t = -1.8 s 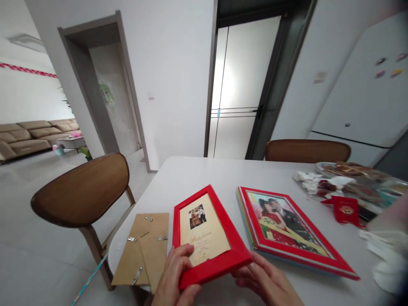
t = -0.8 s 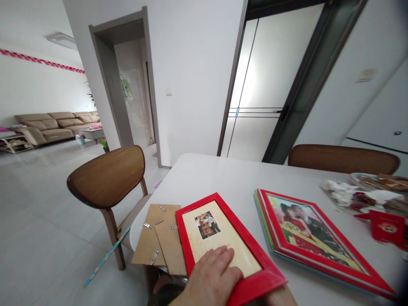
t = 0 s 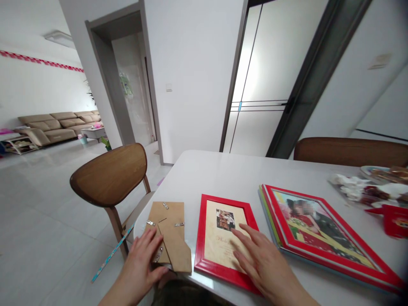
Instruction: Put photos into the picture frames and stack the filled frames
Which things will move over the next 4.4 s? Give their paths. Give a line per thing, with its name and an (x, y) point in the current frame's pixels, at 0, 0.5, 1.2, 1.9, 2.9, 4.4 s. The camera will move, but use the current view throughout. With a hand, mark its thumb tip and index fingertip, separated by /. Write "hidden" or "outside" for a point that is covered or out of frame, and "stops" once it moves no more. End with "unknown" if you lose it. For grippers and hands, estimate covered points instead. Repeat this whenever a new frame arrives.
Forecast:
red picture frame: (228, 241) (228, 241) (228, 241) (228, 241) (228, 241) (310, 220)
brown backing board with stand: (167, 233) (165, 223) (229, 238) (227, 233) (228, 234) hidden
purple photo with cream paper insert: (228, 236) (228, 236) hidden hidden hidden (311, 216)
left hand: (163, 264)/(164, 237) (141, 246)/(151, 231) (223, 264)/(229, 250) (226, 287)/(222, 267) (224, 293)/(220, 269) (322, 257)/(261, 200)
right hand: (237, 249)/(232, 230) (212, 237)/(206, 219) (241, 242)/(242, 235) (239, 269)/(228, 258) (210, 225)/(208, 231) (323, 224)/(310, 207)

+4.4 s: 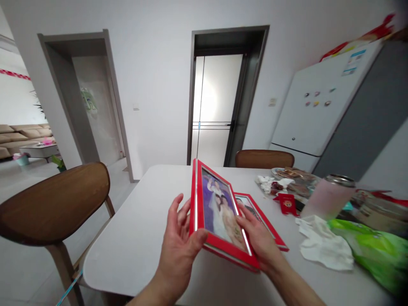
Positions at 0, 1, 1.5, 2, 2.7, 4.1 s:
red picture frame: (220, 212) (197, 198) (187, 194) (187, 195) (181, 186) (181, 186)
purple photo with cream paper insert: (221, 210) (197, 195) (187, 192) (187, 193) (181, 184) (181, 184)
stack of filled picture frames: (258, 220) (194, 220) (187, 214) (186, 214) (181, 201) (181, 201)
left hand: (209, 234)/(190, 204) (182, 206)/(179, 199) (174, 205)/(173, 200) (175, 220)/(170, 202) (166, 208)/(158, 194) (181, 201)/(195, 231)

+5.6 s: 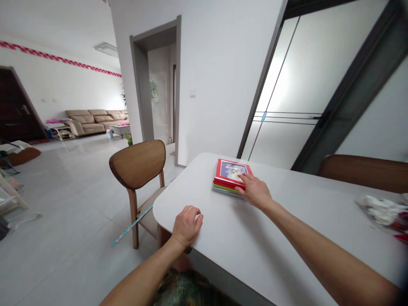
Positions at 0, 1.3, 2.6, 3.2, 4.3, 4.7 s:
red picture frame: (234, 173) (235, 175) (276, 236) (235, 229) (232, 222) (232, 222)
brown backing board with stand: hidden hidden (276, 234) (233, 227) (231, 220) (231, 220)
left hand: (202, 215)/(203, 218) (192, 210)/(191, 204) outside/(259, 228) (214, 260)/(228, 239) (219, 257)/(222, 245) (214, 252)/(217, 241)
right hand: (238, 186)/(239, 176) (229, 208)/(229, 200) (306, 251)/(307, 242) (241, 275)/(230, 270) (223, 225)/(219, 224) (214, 206)/(213, 208)

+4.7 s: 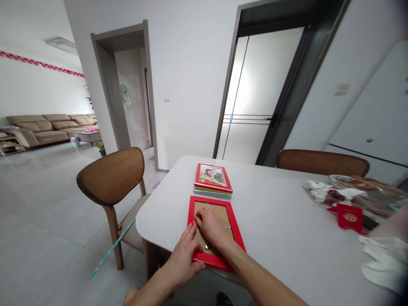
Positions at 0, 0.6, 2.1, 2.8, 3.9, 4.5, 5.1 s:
red picture frame: (214, 229) (214, 229) (227, 236) (242, 239) (245, 238) stops
brown backing board with stand: (214, 227) (217, 229) (176, 223) stops
purple photo with cream paper insert: (214, 179) (214, 179) (214, 179) (233, 227) (201, 218) (245, 234) (244, 238)
left hand: (203, 268)/(204, 256) (202, 269)/(204, 253) (162, 224)/(161, 213) (264, 269)/(254, 225) (203, 243)/(212, 219) (222, 249)/(215, 226) (230, 271)/(226, 248)
right hand: (197, 216)/(197, 218) (222, 217)/(215, 211) (249, 236)/(246, 220) (253, 224)/(261, 210) (216, 213)/(221, 195) (255, 227)/(246, 213) (256, 230)/(246, 221)

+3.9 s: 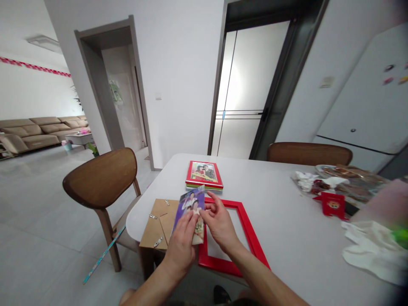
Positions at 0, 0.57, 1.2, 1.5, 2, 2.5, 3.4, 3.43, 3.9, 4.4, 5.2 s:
brown backing board with stand: (160, 224) (160, 224) (160, 224) (160, 224) (166, 221) (222, 230) (225, 230) stops
purple photo with cream paper insert: (190, 216) (233, 228) (233, 233) (229, 231) (228, 232) (228, 232) hidden hidden hidden hidden hidden
left hand: (190, 241)/(199, 216) (209, 245)/(203, 223) (217, 266)/(213, 244) (218, 267)/(215, 251) (148, 244)/(156, 233) (210, 254)/(217, 247) (225, 277)/(222, 259) (225, 277)/(222, 259) (219, 276)/(216, 259) (218, 275)/(216, 260) (221, 278)/(217, 251)
right hand: (201, 210)/(207, 192) (241, 222)/(234, 208) (243, 224)/(235, 216) (237, 221)/(237, 222) (175, 243)/(176, 226) (243, 252)/(235, 238) (241, 258)/(232, 245) (239, 261)/(230, 247) (241, 238)/(234, 228) (219, 226)/(212, 220) (216, 202)/(220, 206)

